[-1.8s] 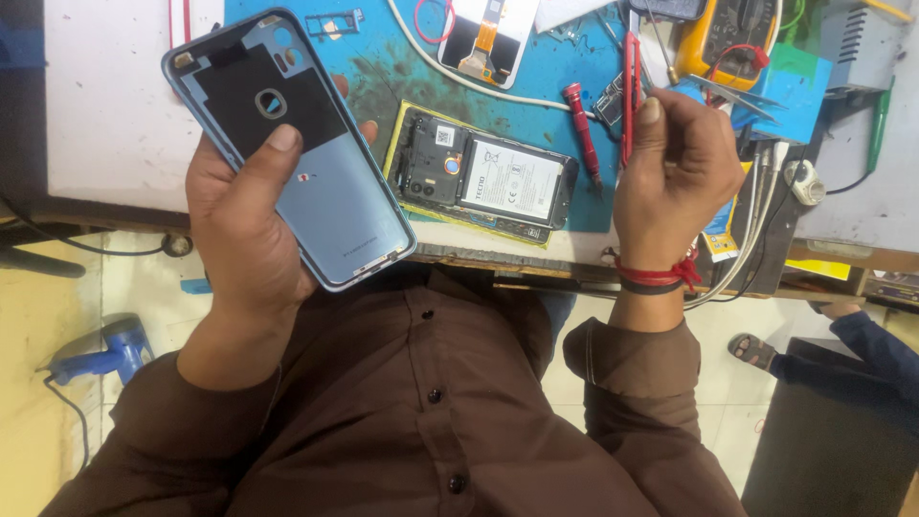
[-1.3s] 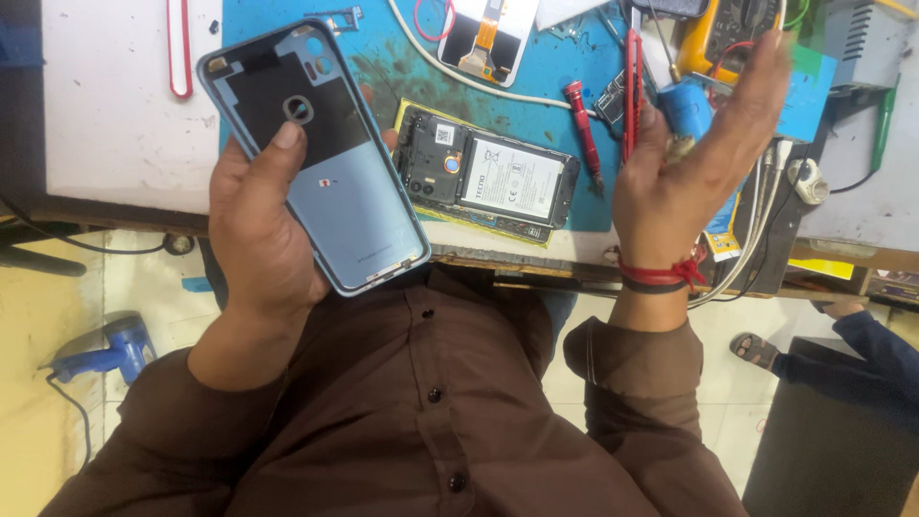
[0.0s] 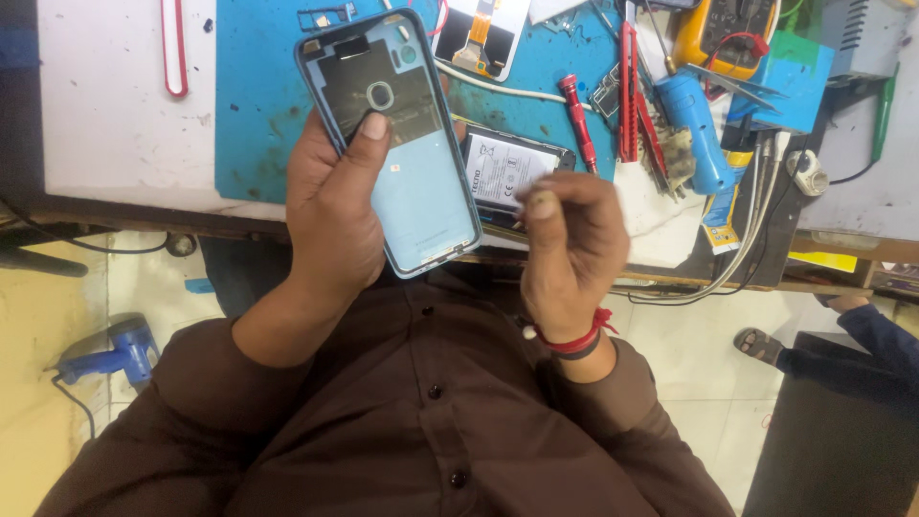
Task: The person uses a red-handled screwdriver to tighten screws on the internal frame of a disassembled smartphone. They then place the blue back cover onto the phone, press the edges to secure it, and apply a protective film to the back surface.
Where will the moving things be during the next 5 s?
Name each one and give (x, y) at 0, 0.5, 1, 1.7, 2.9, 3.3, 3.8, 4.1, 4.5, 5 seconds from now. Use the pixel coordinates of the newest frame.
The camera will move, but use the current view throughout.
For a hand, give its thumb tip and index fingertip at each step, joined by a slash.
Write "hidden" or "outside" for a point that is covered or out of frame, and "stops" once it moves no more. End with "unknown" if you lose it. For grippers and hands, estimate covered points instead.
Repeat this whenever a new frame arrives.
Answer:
blue phone back cover: (388, 144) (542, 99) (593, 147) (473, 164) (482, 163) (479, 162) (480, 170) (484, 172) (481, 176) (477, 188)
smartphone: (491, 168) (491, 168) (491, 168) (491, 168) (491, 168) (491, 168) (491, 168) (491, 168) (487, 177) (486, 191)
left hand: (376, 122)/(398, 94) (491, 187)/(503, 147) (526, 246)/(528, 267) (392, 228)/(375, 220) (416, 200)/(404, 160) (415, 202)/(416, 132) (413, 207)/(432, 117) (419, 211)/(435, 122) (420, 212)/(437, 121) (438, 227)/(433, 148)
right hand: (540, 201)/(541, 196) (568, 181)/(562, 160) (663, 215)/(548, 143) (481, 220)/(480, 150) (476, 220)/(469, 149) (476, 220)/(468, 150) (473, 221)/(469, 156) (473, 221)/(471, 160) (472, 228)/(479, 152) (512, 236)/(513, 173)

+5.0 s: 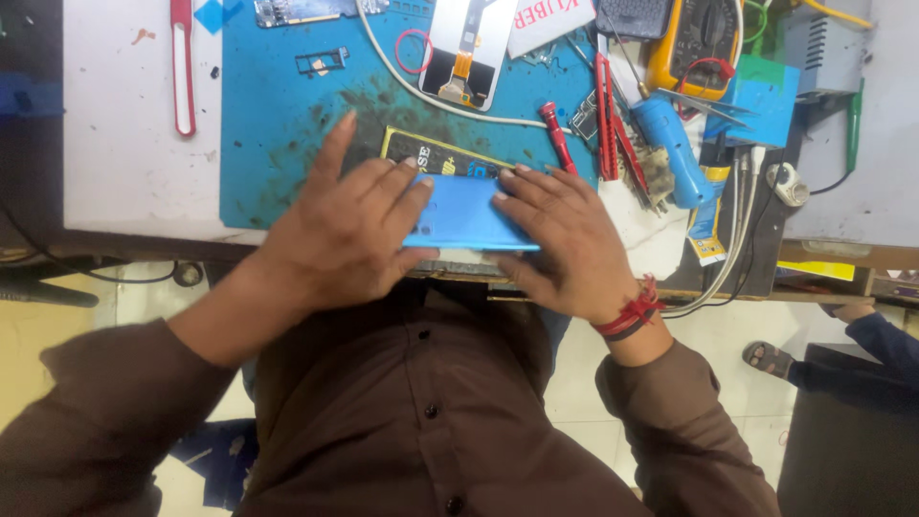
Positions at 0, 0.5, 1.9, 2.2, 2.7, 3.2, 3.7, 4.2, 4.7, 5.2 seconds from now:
blue phone back cover: (467, 213) (480, 205) (490, 194) (490, 188) (493, 189) (512, 220) (517, 204) (505, 196) (442, 152) (467, 204)
smartphone: (467, 215) (481, 208) (490, 196) (490, 191) (496, 193) (513, 227) (519, 203) (508, 200) (453, 180) (469, 213)
left hand: (432, 252)/(423, 178) (428, 213)/(454, 191) (465, 199)/(476, 186) (469, 196)/(482, 183) (470, 198)/(482, 166) (486, 222)/(500, 196) (494, 217)/(499, 170) (477, 206)/(486, 173) (408, 171)/(400, 133) (417, 212)/(426, 184)
right hand: (503, 257)/(499, 197) (511, 228)/(515, 199) (497, 206)/(507, 188) (498, 201)/(509, 186) (534, 215)/(552, 178) (521, 231)/(535, 193) (520, 219)/(545, 168) (513, 202)/(535, 154) (482, 210)/(508, 159) (515, 227)/(526, 194)

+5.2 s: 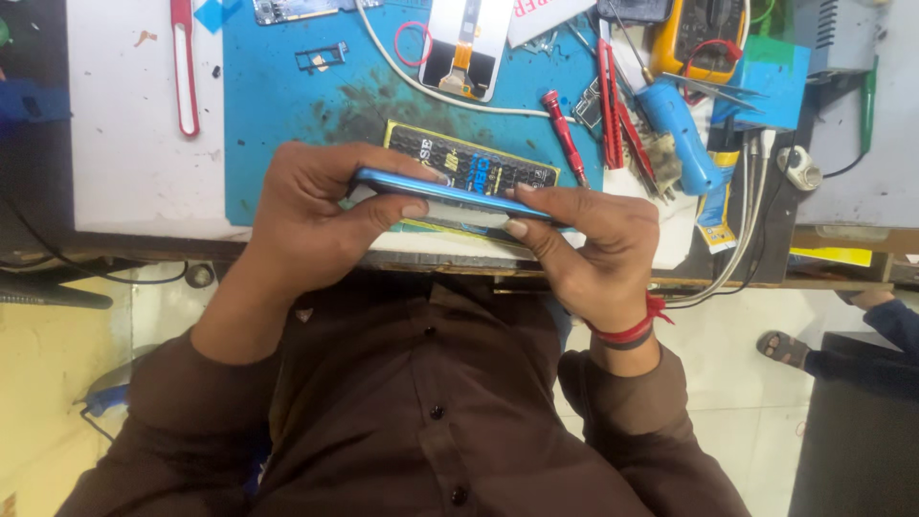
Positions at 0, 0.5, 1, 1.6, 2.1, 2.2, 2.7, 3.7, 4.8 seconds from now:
blue phone back cover: (462, 195) (460, 207) (455, 205) (459, 160) hidden hidden hidden hidden hidden
smartphone: (462, 205) (460, 211) (455, 212) (458, 185) (483, 206) (485, 228) (478, 246) (415, 187) (459, 170)
left hand: (412, 205)/(420, 176) (416, 209)/(426, 183) (409, 210)/(410, 187) (397, 190)/(392, 161) (425, 237)/(431, 228) (445, 263)/(458, 245) (472, 255)/(485, 237) (408, 192)/(424, 175) (479, 221)/(459, 110)
right hand: (512, 219)/(522, 185) (485, 216)/(489, 180) (511, 222)/(524, 197) (520, 206)/(546, 165) (524, 221)/(557, 165) (511, 228)/(538, 171) (485, 236)/(510, 172) (459, 274)/(461, 240) (531, 229)/(560, 189)

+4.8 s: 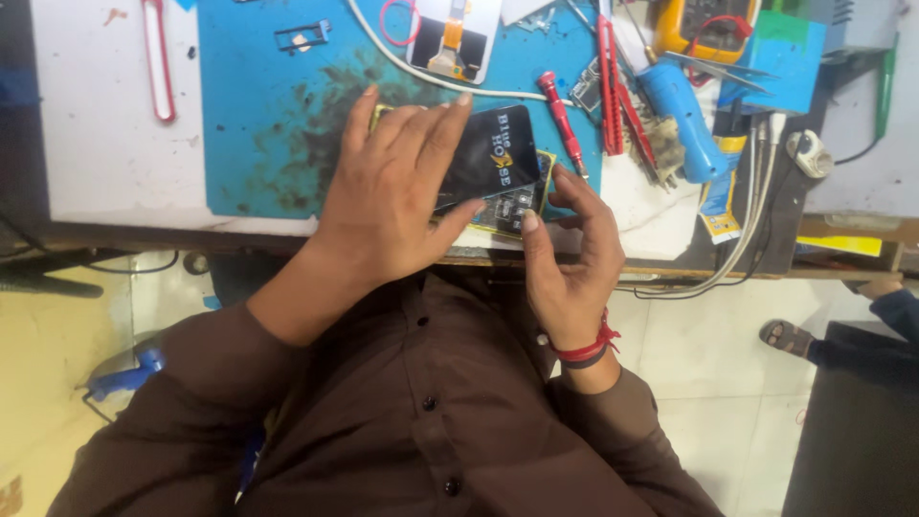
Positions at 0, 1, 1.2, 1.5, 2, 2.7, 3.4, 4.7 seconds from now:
smartphone: (457, 158) (475, 171) (475, 171) (477, 172) (479, 172) (476, 179) (501, 113) (444, 146)
left hand: (478, 211)/(456, 96) (447, 235)/(402, 123) (451, 236)/(405, 124) (456, 235)/(409, 125) (460, 231)/(407, 127) (458, 242)/(408, 132) (456, 244)/(399, 125) (424, 127)/(444, 89)
right hand: (531, 219)/(561, 177) (409, 276)/(439, 203) (435, 256)/(465, 187) (519, 215)/(560, 169) (421, 261)/(458, 184) (475, 274)/(461, 259) (493, 201)/(496, 111) (491, 105)/(434, 119)

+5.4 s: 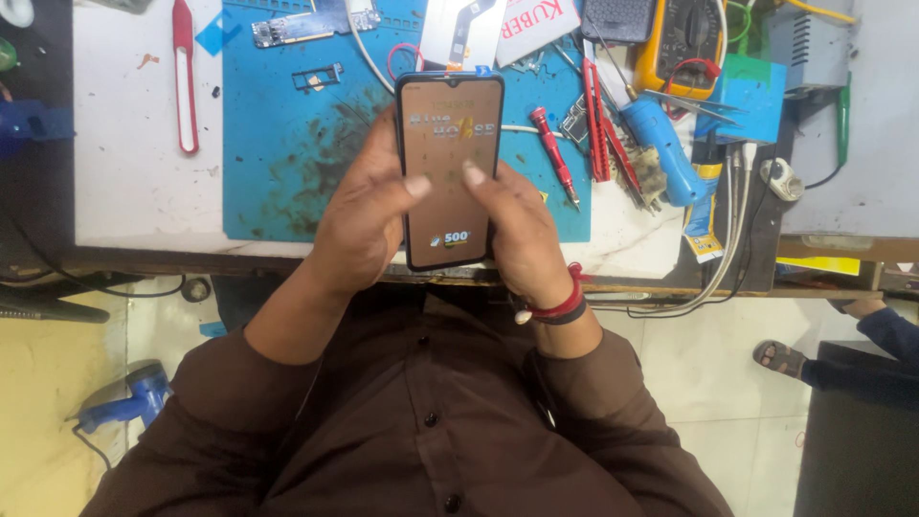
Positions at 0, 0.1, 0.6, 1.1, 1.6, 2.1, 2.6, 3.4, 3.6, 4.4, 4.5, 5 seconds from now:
smartphone: (449, 172) (453, 177) (445, 182) (445, 182) (470, 193) (503, 221) (452, 211) stops
SIM card tray: (316, 78) (316, 78) (316, 78) (316, 78) (316, 78) (316, 78) (316, 78) (270, 79) (253, 92) (410, 141) (426, 143) (444, 150)
small white SIM card: (313, 80) (313, 80) (313, 80) (313, 80) (313, 80) (313, 80) (317, 89) (322, 103) (353, 113) (474, 151) (480, 155) (485, 165)
left hand: (426, 190)/(438, 99) (433, 194)/(436, 98) (323, 148)/(425, 90) (308, 148)/(421, 81) (386, 165)/(456, 137) (474, 292)/(470, 182) (326, 132)/(320, 93) (254, 74)/(263, 51) (252, 88)/(258, 62) (403, 104)/(402, 107) (417, 112)/(414, 117) (435, 126)/(429, 124)
right hand: (471, 167)/(439, 152) (476, 173)/(442, 152) (460, 247)/(450, 158) (453, 288)/(470, 154) (483, 260)/(485, 167) (549, 292)/(513, 240) (497, 291)/(493, 263) (343, 117)/(332, 99) (321, 103)/(326, 96) (486, 159)/(477, 141) (488, 170)/(482, 152) (499, 177)/(487, 159)

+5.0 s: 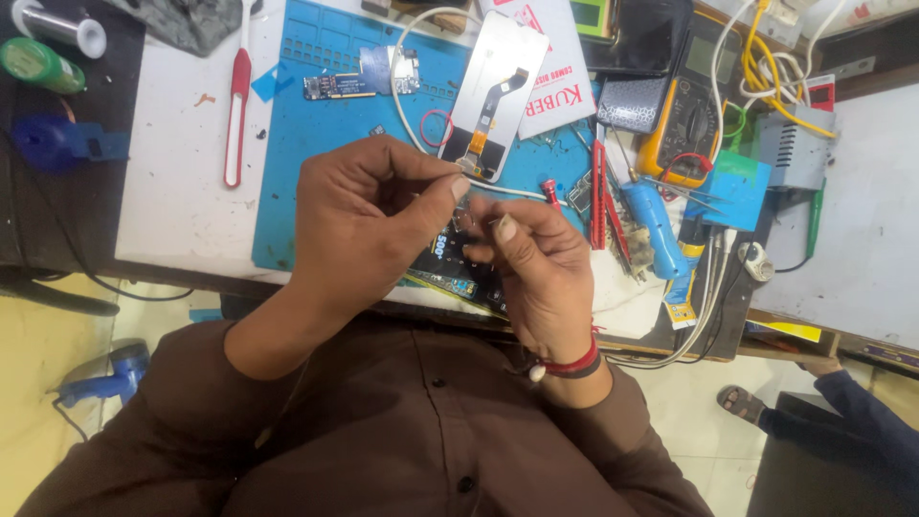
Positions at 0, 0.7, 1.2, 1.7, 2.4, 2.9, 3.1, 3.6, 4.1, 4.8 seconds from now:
SIM card tray: (465, 213) (462, 210) (456, 216) (318, 175) (346, 190) (348, 192) (385, 189) (471, 213) (462, 219) (454, 204)
small white SIM card: (495, 218) (462, 213) (455, 218) hidden hidden hidden hidden hidden hidden hidden
small dark memory card: (378, 132) (378, 132) (378, 132) (378, 132) (374, 148) (434, 144) (462, 142) (471, 209) (461, 217) hidden
left hand: (454, 183)/(449, 180) (457, 191)/(450, 188) (452, 200)/(446, 193) (331, 189)/(348, 181) (344, 201)/(356, 174) (341, 197)/(340, 174) (370, 189)/(378, 175) (438, 217)/(448, 203) stops
right hand: (506, 228)/(496, 210) (474, 227)/(488, 197) (461, 230)/(488, 200) (420, 198)/(413, 182) (380, 158)/(380, 140) (414, 147)/(401, 131) (465, 160)/(459, 145) (468, 218)/(464, 189) (476, 219)/(477, 185) (463, 219)/(469, 194)

